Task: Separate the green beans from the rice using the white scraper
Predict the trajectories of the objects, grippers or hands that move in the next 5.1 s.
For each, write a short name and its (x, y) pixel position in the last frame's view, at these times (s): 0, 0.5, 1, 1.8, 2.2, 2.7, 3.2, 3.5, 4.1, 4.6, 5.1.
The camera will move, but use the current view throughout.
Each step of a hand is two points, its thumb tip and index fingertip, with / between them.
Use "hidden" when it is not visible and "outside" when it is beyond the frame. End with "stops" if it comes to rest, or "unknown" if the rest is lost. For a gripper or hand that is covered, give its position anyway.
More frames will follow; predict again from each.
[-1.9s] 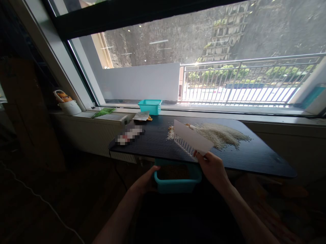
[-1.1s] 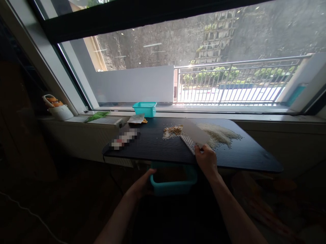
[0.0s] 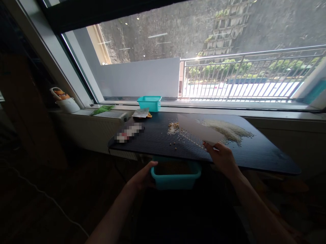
white slotted scraper: (200, 131) (166, 147) (193, 136) (179, 137) (211, 132) (201, 127) (206, 132) (205, 136) (199, 139) (196, 155) (173, 132)
teal plastic tub: (175, 174) (161, 174) (180, 175) (178, 174) (180, 174) (181, 176) (180, 187) (184, 190) (184, 188) (183, 184) (174, 182)
left hand: (157, 161)/(163, 167) (142, 164)/(149, 169) (160, 162)/(166, 167) (162, 163)/(166, 166) (161, 162)/(166, 166) (164, 162)/(168, 166) (160, 169)/(163, 175) (158, 175)/(163, 179) (162, 176)/(166, 183) (163, 174)/(168, 178) (161, 172)/(166, 175)
right hand: (205, 144)/(202, 142) (178, 153)/(175, 155) (198, 145)/(196, 146) (187, 147)/(183, 148) (213, 143)/(211, 145) (207, 136)/(206, 137) (210, 140)/(210, 144) (211, 144)/(209, 147) (206, 147)/(205, 148) (204, 159)/(199, 157) (180, 143)/(178, 148)

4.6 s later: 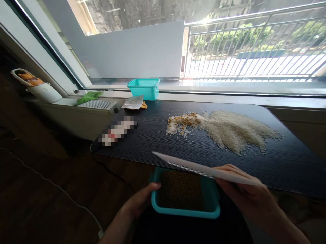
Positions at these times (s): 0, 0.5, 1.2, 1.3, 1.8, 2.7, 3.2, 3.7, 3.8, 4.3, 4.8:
white slotted scraper: (204, 169) (173, 133) (239, 133) (237, 132) (229, 132) (227, 137) (193, 153) (211, 153) (210, 135) (204, 128) (207, 124)
teal plastic tub: (184, 193) (174, 188) (189, 190) (189, 192) (186, 189) (185, 187) (183, 186) (177, 186) (180, 187) (185, 190) (183, 187)
left hand: (160, 183)/(166, 183) (158, 178)/(164, 177) (166, 177)/(171, 179) (167, 177)/(171, 180) (164, 176)/(169, 178) (163, 176)/(168, 179) (161, 175)/(167, 178) (154, 176)/(160, 179) (157, 177)/(162, 180) (162, 177)/(167, 179) (160, 176)/(166, 178)
right hand: (216, 178)/(208, 174) (182, 150)/(179, 154) (243, 153)/(238, 155) (242, 153)/(237, 155) (232, 152)/(228, 151) (231, 160)/(228, 158) (209, 166)/(201, 162) (220, 166)/(214, 162) (221, 152)/(217, 152) (216, 140)/(215, 146) (216, 138)/(214, 141)

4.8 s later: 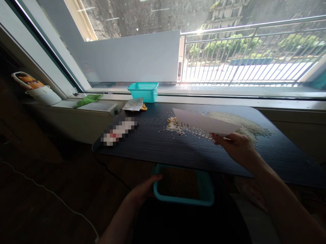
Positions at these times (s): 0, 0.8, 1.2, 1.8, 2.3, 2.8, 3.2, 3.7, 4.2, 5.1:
white slotted scraper: (204, 123) (207, 134) (206, 141) (188, 149) (191, 136) (185, 129) (224, 131) (225, 129) (220, 130) (192, 139)
teal plastic tub: (183, 185) (182, 185) (182, 185) (177, 187) (177, 187) (177, 186) (184, 185) (185, 186) (185, 186) (175, 183)
left hand: (161, 175)/(166, 177) (161, 175)/(165, 177) (161, 176)/(166, 177) (151, 177)/(159, 179) (153, 177)/(159, 179) (160, 175)/(165, 177) (163, 173)/(168, 176) (165, 174)/(169, 177) (164, 173)/(169, 175) (153, 172)/(158, 176)
right hand: (212, 136)/(211, 139) (217, 147)/(217, 150) (218, 154)/(216, 157) (201, 161)/(196, 163) (196, 152)/(193, 152) (191, 145)/(186, 144) (228, 149)/(223, 153) (230, 145)/(225, 145) (226, 146)/(221, 145) (206, 149)/(203, 153)

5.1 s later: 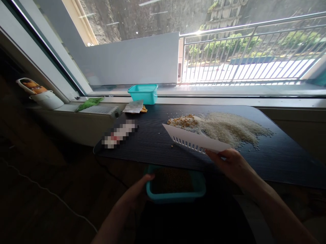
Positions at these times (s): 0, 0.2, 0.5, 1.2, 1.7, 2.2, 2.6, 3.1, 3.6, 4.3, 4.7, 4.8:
white slotted scraper: (193, 140) (178, 143) (165, 180) (219, 126) (203, 128) (200, 131) (198, 133) (195, 138) (179, 172) (222, 134) (211, 127) (206, 126)
teal plastic tub: (176, 184) (166, 183) (160, 191) (183, 187) (183, 186) (183, 187) (181, 187) (180, 184) (171, 188) (181, 189) stops
left hand: (154, 174)/(159, 178) (145, 174)/(151, 177) (138, 182)/(146, 182) (162, 175)/(166, 177) (162, 174)/(167, 177) (159, 175)/(165, 178) (158, 174)/(164, 177) (156, 173)/(162, 176) (148, 179)/(156, 179) (157, 177)/(163, 181) (157, 177)/(163, 179) (157, 177)/(163, 178)
right hand: (206, 150)/(204, 154) (192, 152)/(188, 155) (190, 182)/(178, 179) (225, 139)/(221, 140) (214, 141)/(211, 144) (212, 144)/(209, 149) (211, 146)/(208, 151) (208, 151)/(203, 152) (199, 179)/(194, 182) (223, 149)/(220, 150) (216, 143)/(212, 142) (210, 141)/(206, 140)

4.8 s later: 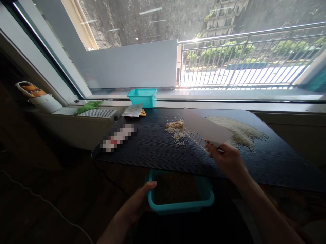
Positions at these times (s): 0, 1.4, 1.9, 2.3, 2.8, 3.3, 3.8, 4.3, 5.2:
white slotted scraper: (204, 130) (194, 131) (151, 138) (156, 146) (184, 145) (204, 126) (169, 143) (223, 131) (203, 129)
teal plastic tub: (180, 192) (165, 186) (141, 185) (132, 185) (162, 192) (172, 194) (171, 194) (176, 193) (179, 194)
left hand: (155, 181)/(162, 182) (143, 177)/(149, 179) (120, 181)/(126, 183) (110, 185)/(117, 186) (135, 185)/(144, 186) (146, 186)/(154, 185) (154, 186)/(159, 183) (155, 184)/(161, 186) (155, 184)/(161, 186)
right hand: (208, 145)/(204, 144) (200, 146)/(199, 148) (160, 144)/(162, 151) (163, 154)/(162, 159) (193, 158)/(190, 157) (210, 140)/(208, 141) (178, 158)/(174, 160) (226, 146)/(223, 146) (212, 143)/(209, 143)

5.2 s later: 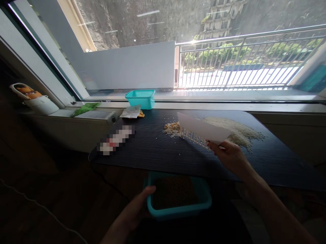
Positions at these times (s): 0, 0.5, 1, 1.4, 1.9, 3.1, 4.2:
white slotted scraper: (201, 129) (196, 134) (177, 168) (181, 138) (219, 137) (221, 128) (192, 165)
teal plastic tub: (178, 196) (179, 194) (168, 191) (173, 193) (183, 194) (185, 194) (182, 193)
left hand: (154, 186)/(160, 188) (154, 183)/(161, 184) (146, 182)/(153, 182) (150, 185)/(156, 185) (160, 183)/(164, 184) (164, 181)/(168, 183) (160, 182)/(165, 185)
right hand: (210, 144)/(207, 144) (207, 147)/(204, 148) (193, 177)/(187, 175) (189, 153)/(186, 158) (221, 151)/(219, 154) (224, 142)/(221, 143) (211, 177)/(202, 177)

